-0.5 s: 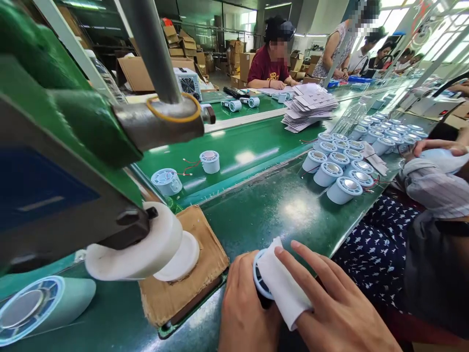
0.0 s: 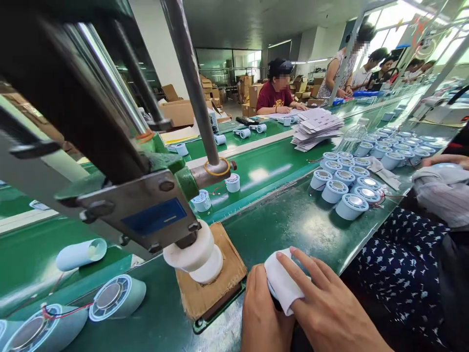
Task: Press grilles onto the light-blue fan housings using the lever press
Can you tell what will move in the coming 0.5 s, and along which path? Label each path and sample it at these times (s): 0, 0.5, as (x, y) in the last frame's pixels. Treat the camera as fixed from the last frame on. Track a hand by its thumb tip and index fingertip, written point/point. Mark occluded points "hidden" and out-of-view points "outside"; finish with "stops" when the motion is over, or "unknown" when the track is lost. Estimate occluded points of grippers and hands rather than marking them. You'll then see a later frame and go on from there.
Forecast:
right hand: (292, 298)/(289, 300) (303, 302)/(302, 316)

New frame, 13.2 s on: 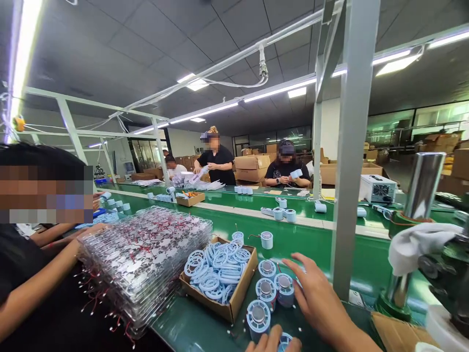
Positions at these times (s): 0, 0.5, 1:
light-blue fan housing with silver cap: (238, 239) (234, 240) (259, 237)
right hand: (298, 281)/(282, 262) (234, 241)/(236, 234) (274, 244)/(269, 226)

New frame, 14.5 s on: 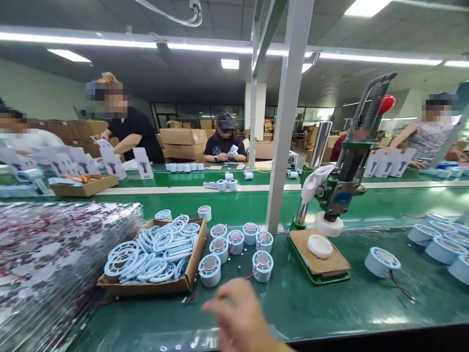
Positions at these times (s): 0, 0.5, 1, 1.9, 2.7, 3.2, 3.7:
light-blue fan housing with silver cap: (262, 265) (299, 280) (306, 281) (322, 284) (315, 280) (321, 280) (308, 252)
light-blue ring grille: hidden hidden (232, 227) (314, 280) (310, 280) (318, 285) (304, 254)
right hand: (209, 325)/(197, 307) (294, 292)/(286, 289) unknown

